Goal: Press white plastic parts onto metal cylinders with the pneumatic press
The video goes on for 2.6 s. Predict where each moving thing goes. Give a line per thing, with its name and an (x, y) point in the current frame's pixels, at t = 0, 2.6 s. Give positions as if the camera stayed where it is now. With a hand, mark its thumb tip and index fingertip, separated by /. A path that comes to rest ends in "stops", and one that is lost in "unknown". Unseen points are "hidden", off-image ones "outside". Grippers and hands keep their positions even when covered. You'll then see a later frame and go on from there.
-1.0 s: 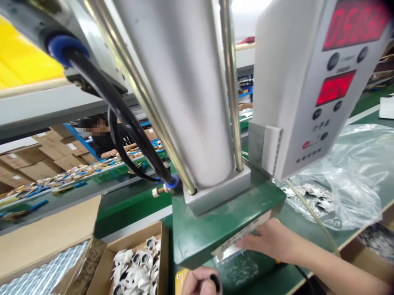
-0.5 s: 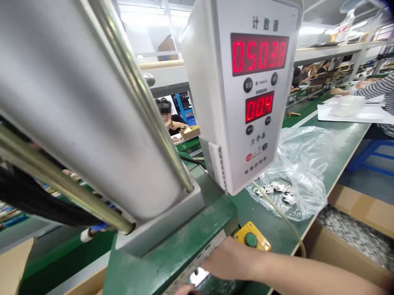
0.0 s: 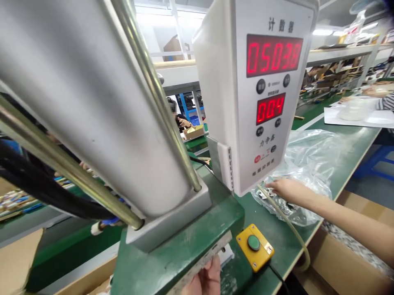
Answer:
right hand: (276, 188)/(267, 187) (208, 257)/(202, 255)

